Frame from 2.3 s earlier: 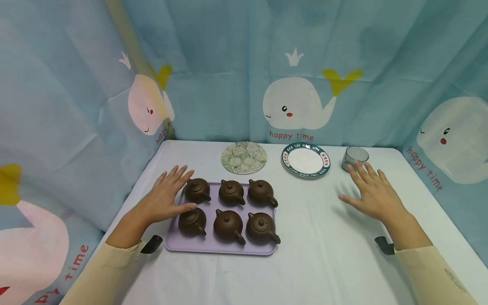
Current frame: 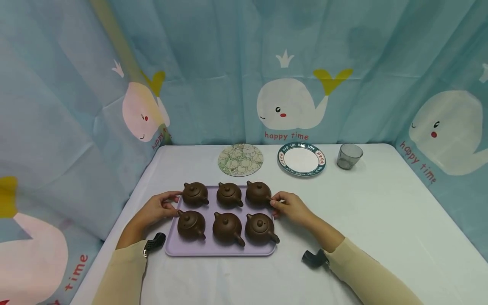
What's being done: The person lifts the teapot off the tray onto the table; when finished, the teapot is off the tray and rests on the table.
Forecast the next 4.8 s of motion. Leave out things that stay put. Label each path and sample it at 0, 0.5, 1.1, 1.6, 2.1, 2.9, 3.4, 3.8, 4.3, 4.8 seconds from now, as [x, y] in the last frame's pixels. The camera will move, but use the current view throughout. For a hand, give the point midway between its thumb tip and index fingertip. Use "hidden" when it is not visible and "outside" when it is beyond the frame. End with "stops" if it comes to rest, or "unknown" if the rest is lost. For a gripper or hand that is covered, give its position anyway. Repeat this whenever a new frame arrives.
brown clay teapot: [258, 194] [272, 191] [289, 189] stops
brown clay teapot: [259, 228] [259, 228] [259, 228] [259, 228] [259, 228] [259, 229] [267, 211] [288, 188] [318, 177] [321, 186]
right hand: [266, 205] [282, 204] [299, 200] [301, 198] [277, 225] [271, 239] [281, 221] [301, 196] [333, 185] [335, 193]

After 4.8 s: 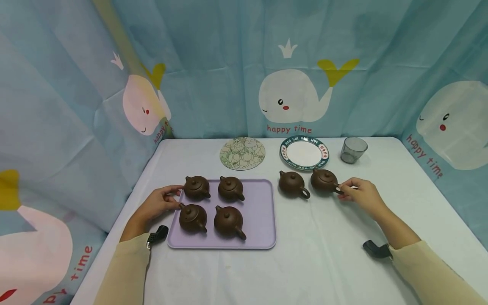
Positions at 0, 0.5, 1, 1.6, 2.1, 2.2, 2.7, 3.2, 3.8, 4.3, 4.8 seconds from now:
brown clay teapot: [228, 221] [228, 221] [228, 221] [228, 221] [228, 221] [228, 221] [232, 220] [254, 202] [301, 172] [336, 166] [356, 175]
right hand: [338, 188] [334, 191] [321, 184] [246, 228] [235, 236] [236, 234] [244, 227] [266, 211] [316, 182] [353, 176] [372, 184]

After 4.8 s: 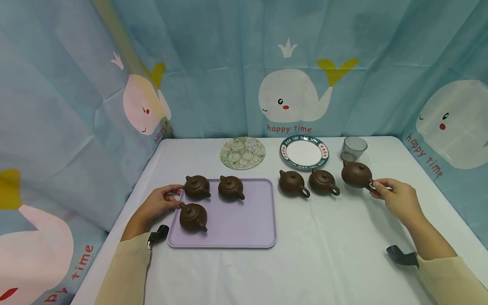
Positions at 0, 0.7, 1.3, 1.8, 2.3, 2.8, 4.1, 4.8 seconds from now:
brown clay teapot: [230, 188] [230, 188] [230, 188] [230, 188] [230, 188] [230, 188] [230, 191] [247, 197]
right hand: [372, 183] [369, 188] [368, 190] [373, 186] [337, 175] [279, 185] [238, 196] [258, 202]

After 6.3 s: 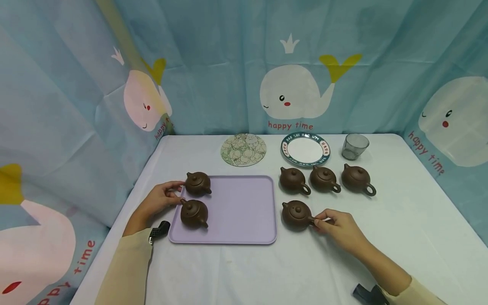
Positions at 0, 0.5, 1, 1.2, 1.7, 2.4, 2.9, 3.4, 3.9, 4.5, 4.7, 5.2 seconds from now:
brown clay teapot: [194, 213] [194, 213] [194, 213] [194, 213] [194, 213] [193, 213] [194, 214] [205, 207] [230, 196] [263, 191] [274, 191] [303, 193]
right hand: [312, 223] [311, 224] [298, 203] [275, 202] [221, 215] [194, 226] [200, 219] [212, 212] [238, 202] [275, 198] [287, 199] [317, 200]

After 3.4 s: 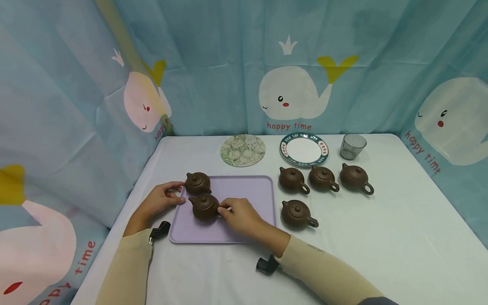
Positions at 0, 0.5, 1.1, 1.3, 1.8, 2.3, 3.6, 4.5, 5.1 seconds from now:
brown clay teapot: [205, 208] [230, 196] [263, 190] [273, 191] [302, 192] [323, 200] [333, 213] stops
right hand: [212, 212] [239, 201] [275, 197] [286, 198] [316, 199] [339, 209] [347, 208] [216, 198] [198, 190]

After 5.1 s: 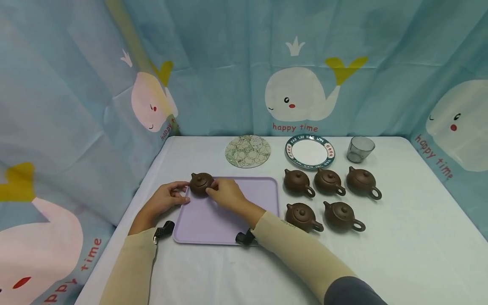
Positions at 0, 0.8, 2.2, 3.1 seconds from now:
brown clay teapot: [201, 184] [206, 184] [292, 180] [353, 192]
right hand: [203, 190] [212, 189] [306, 186] [370, 200]

